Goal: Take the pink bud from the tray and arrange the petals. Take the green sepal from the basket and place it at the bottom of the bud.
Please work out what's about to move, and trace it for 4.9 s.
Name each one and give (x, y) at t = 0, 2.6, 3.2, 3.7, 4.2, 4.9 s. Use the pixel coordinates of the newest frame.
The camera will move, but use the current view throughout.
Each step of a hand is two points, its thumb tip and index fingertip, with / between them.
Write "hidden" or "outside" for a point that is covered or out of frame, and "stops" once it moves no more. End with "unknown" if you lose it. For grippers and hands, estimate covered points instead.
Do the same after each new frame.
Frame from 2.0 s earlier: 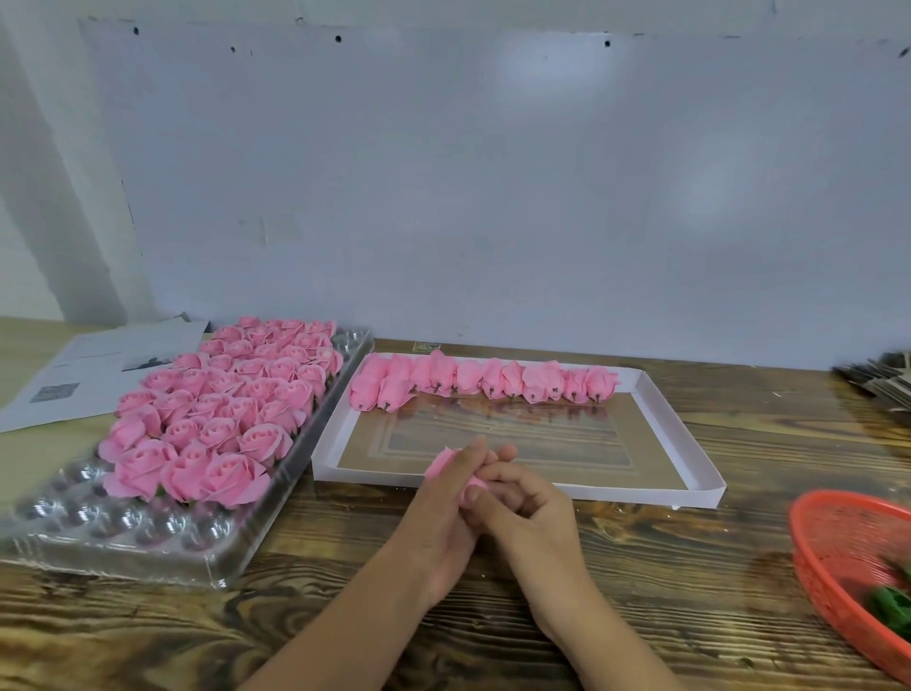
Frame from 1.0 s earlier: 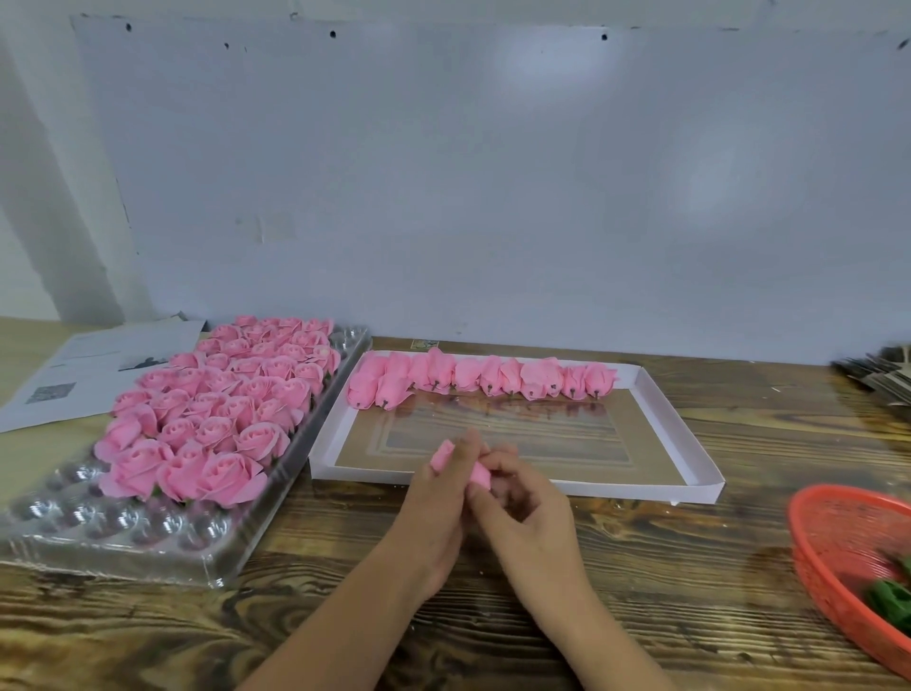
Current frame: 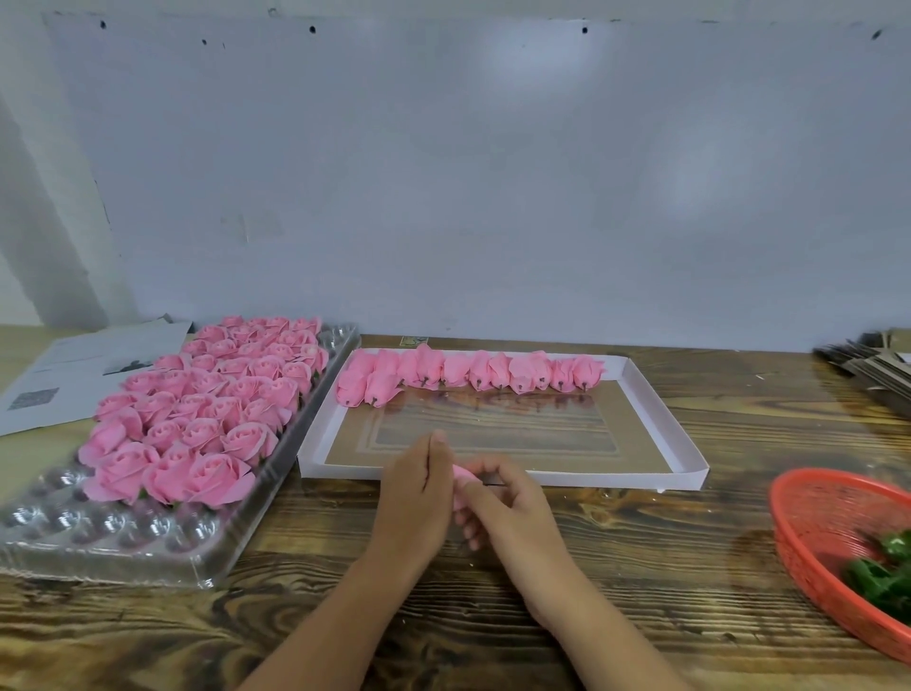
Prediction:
green sepal: hidden hidden (719, 433) (491, 483) (471, 477) (461, 476)
right hand: (459, 478)/(451, 475) (858, 514)/(835, 507) (740, 410)/(706, 398) (495, 457)/(474, 460) (481, 471)/(466, 451) (471, 483)/(459, 471)

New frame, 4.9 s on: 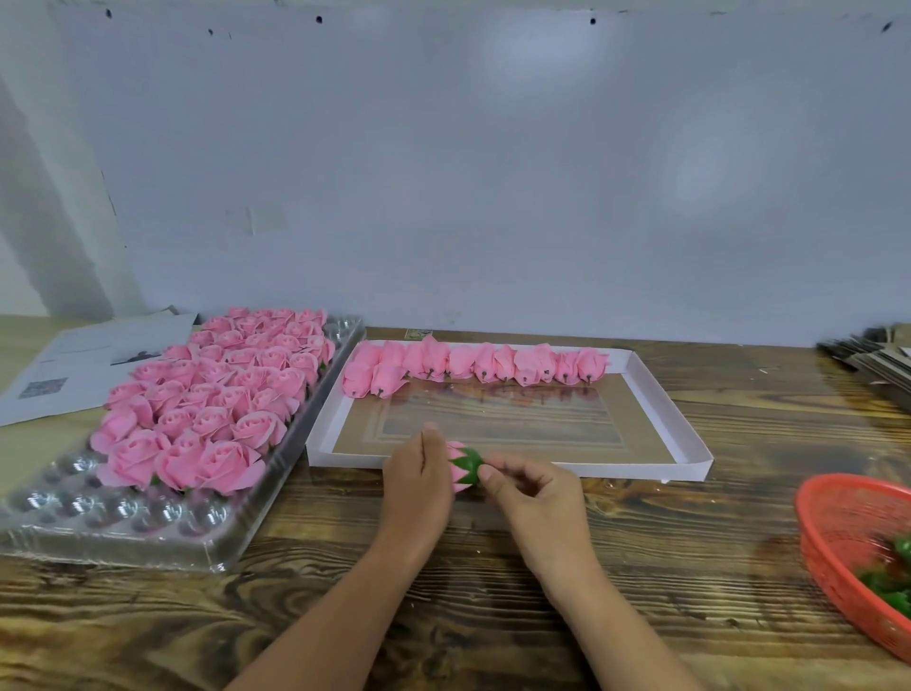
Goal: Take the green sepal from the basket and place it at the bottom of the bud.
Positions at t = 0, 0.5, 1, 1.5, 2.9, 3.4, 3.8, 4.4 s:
pink rose bud: (455, 466) (458, 477) (462, 476) (482, 454) (474, 480) (490, 471) (499, 455) (488, 461)
green sepal: (468, 464) (470, 478) (473, 479) (507, 462) hidden hidden hidden hidden
left hand: (429, 422)/(450, 467) (436, 434)/(457, 472) (443, 432)/(470, 465) (501, 470)/(497, 438) (502, 460)/(519, 452) (490, 428)/(512, 426) (522, 468)/(524, 427) (522, 466)/(520, 430)
right hand: (478, 471)/(467, 459) (483, 485)/(475, 476) (486, 488)/(477, 485) (511, 473)/(502, 451) (464, 499)/(455, 479) (470, 489)/(462, 463) (483, 473)/(473, 450) (478, 483)/(466, 458)

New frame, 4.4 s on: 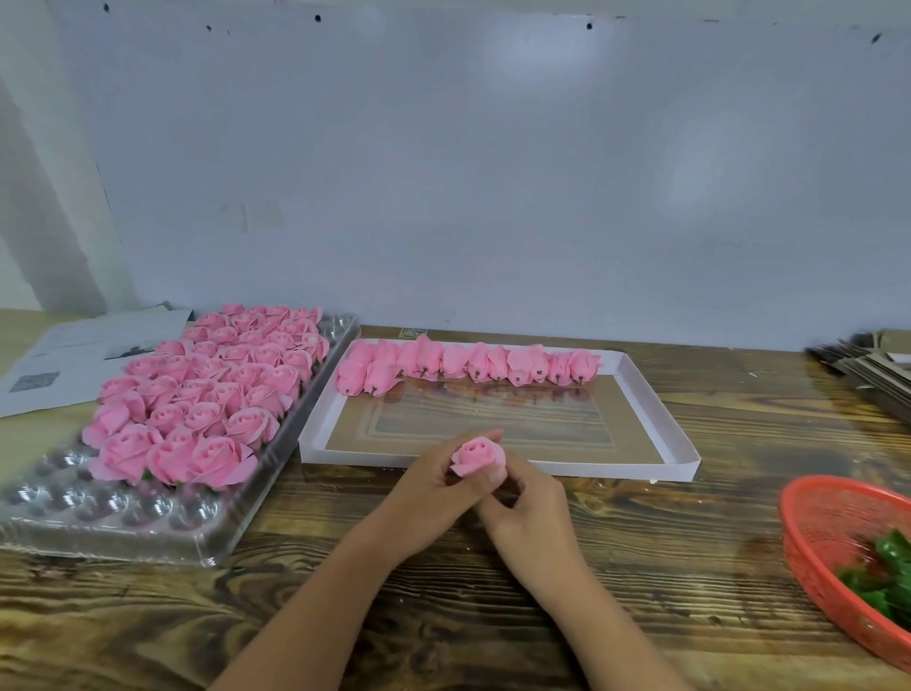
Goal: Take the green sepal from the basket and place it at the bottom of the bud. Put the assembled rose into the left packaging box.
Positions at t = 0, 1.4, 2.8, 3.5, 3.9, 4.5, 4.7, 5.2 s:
pink rose bud: (478, 459) (154, 378) (91, 445) stops
left hand: (511, 464)/(510, 429) (205, 396)/(169, 345) (111, 469)/(77, 420) (109, 468)/(79, 421) (108, 471)/(85, 426) (115, 476)/(86, 434) (101, 487)/(76, 429) (341, 498)/(348, 491)
right hand: (468, 481)/(457, 456) (449, 494)/(439, 465) (457, 500)/(445, 470) (457, 499)/(445, 469) (457, 498)/(445, 468) (458, 498)/(445, 469) (459, 499)/(445, 470) (469, 484)/(463, 472)

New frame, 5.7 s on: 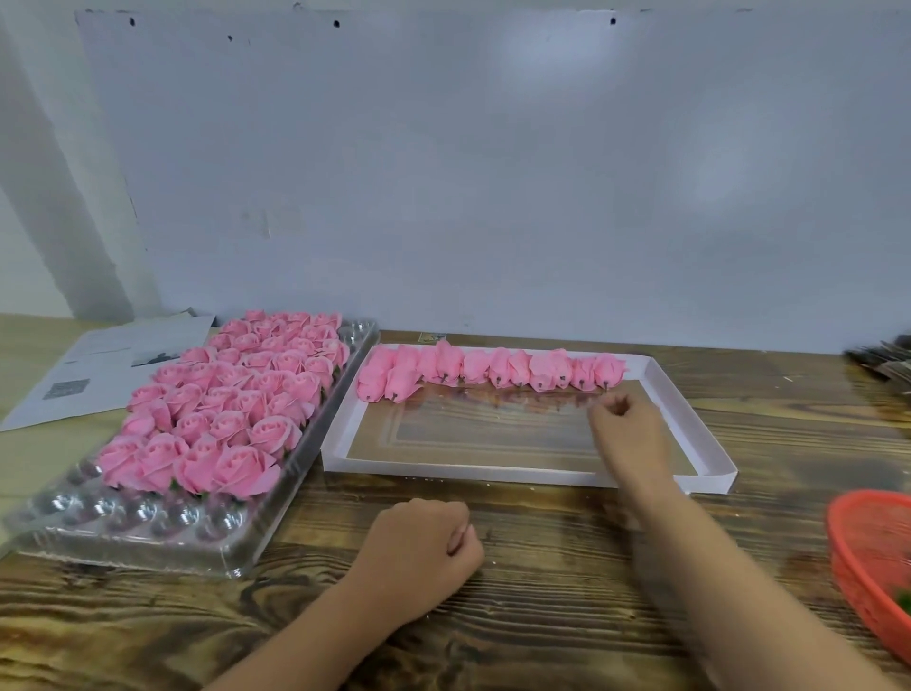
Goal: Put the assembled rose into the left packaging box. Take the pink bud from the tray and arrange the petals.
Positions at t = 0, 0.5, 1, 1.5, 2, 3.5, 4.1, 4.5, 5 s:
pink rose bud: (608, 370) (608, 367) (601, 366) (624, 373) (614, 396) (524, 431) (504, 471) (493, 463) (493, 468)
left hand: (473, 527)/(444, 553) (474, 533)/(440, 552) (471, 531)/(438, 546) (473, 531)/(437, 547) (472, 527)/(441, 547) (531, 446)/(539, 431) (542, 458)/(562, 449) (526, 439)/(545, 440) (520, 427)/(543, 440)
right hand: (597, 412)/(595, 417) (604, 377)/(607, 390) (591, 371)/(594, 376) (628, 373)/(630, 377) (614, 396)/(606, 400) (528, 458)/(520, 419) (520, 470)/(480, 471) (485, 496)/(504, 455) (493, 480)/(492, 473)

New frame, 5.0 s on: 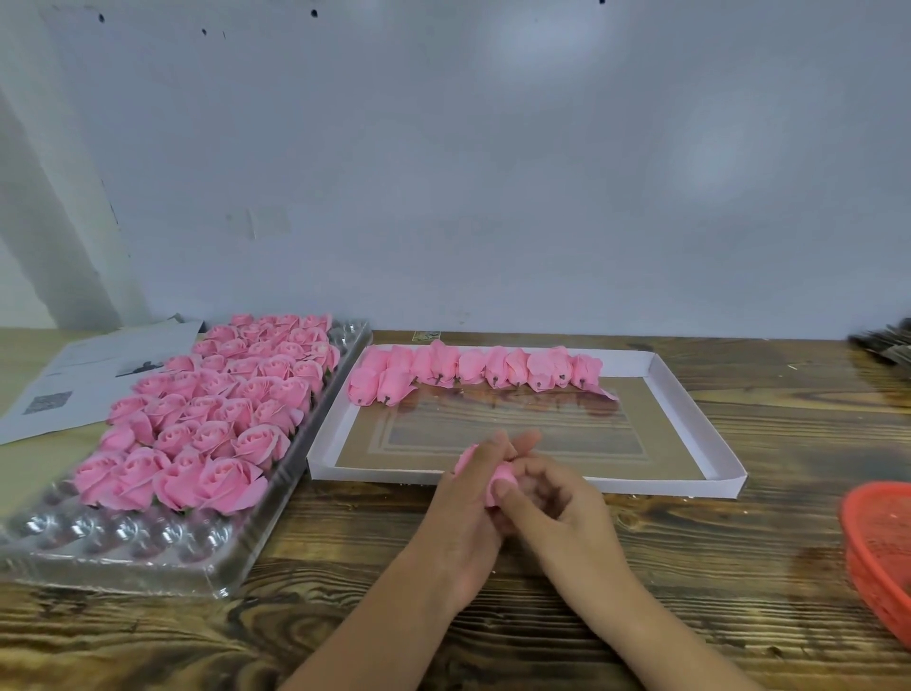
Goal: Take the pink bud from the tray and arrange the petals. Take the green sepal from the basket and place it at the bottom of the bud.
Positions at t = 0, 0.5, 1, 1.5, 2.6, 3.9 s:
pink rose bud: (488, 476) (492, 485) (499, 480) (507, 491) (499, 497) hidden
left hand: (516, 430)/(541, 442) (490, 432)/(516, 445) (522, 446)/(531, 460) (486, 441)/(496, 492) (472, 441)/(483, 491) unknown
right hand: (489, 486)/(489, 479) (478, 514)/(484, 460) (515, 472)/(490, 482) (502, 466)/(486, 498) (504, 477)/(489, 495) unknown

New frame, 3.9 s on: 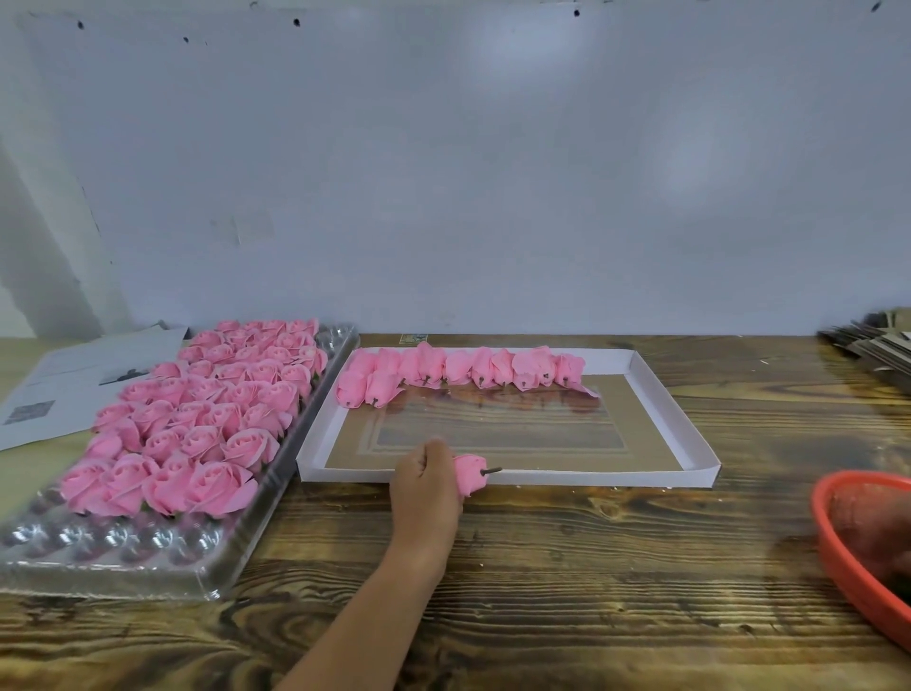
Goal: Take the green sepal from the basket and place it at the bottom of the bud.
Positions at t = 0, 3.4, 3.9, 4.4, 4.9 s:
green sepal: hidden hidden (528, 428) (489, 463) (484, 465)

